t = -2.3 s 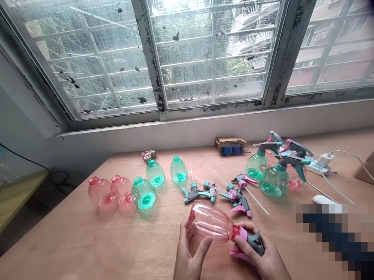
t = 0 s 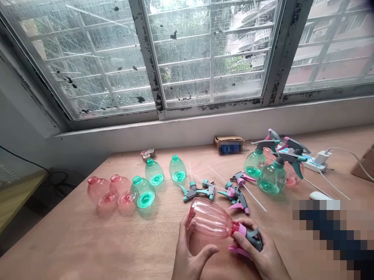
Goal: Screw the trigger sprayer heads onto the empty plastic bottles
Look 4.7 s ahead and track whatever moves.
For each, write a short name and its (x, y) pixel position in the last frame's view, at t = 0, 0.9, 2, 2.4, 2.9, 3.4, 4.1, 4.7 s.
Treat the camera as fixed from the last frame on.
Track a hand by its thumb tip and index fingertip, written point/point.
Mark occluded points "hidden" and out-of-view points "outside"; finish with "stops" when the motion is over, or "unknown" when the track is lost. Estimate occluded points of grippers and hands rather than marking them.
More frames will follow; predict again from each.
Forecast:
left hand: (214, 243)/(192, 212) (209, 235)/(192, 212) (206, 233)/(190, 213) (207, 233)/(192, 211) (205, 229)/(193, 209) (205, 230)/(193, 210) stops

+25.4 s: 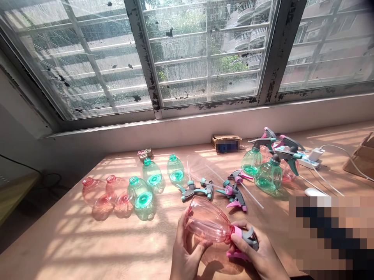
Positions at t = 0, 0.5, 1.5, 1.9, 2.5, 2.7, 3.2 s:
left hand: (207, 238)/(188, 210) (202, 232)/(188, 210) stops

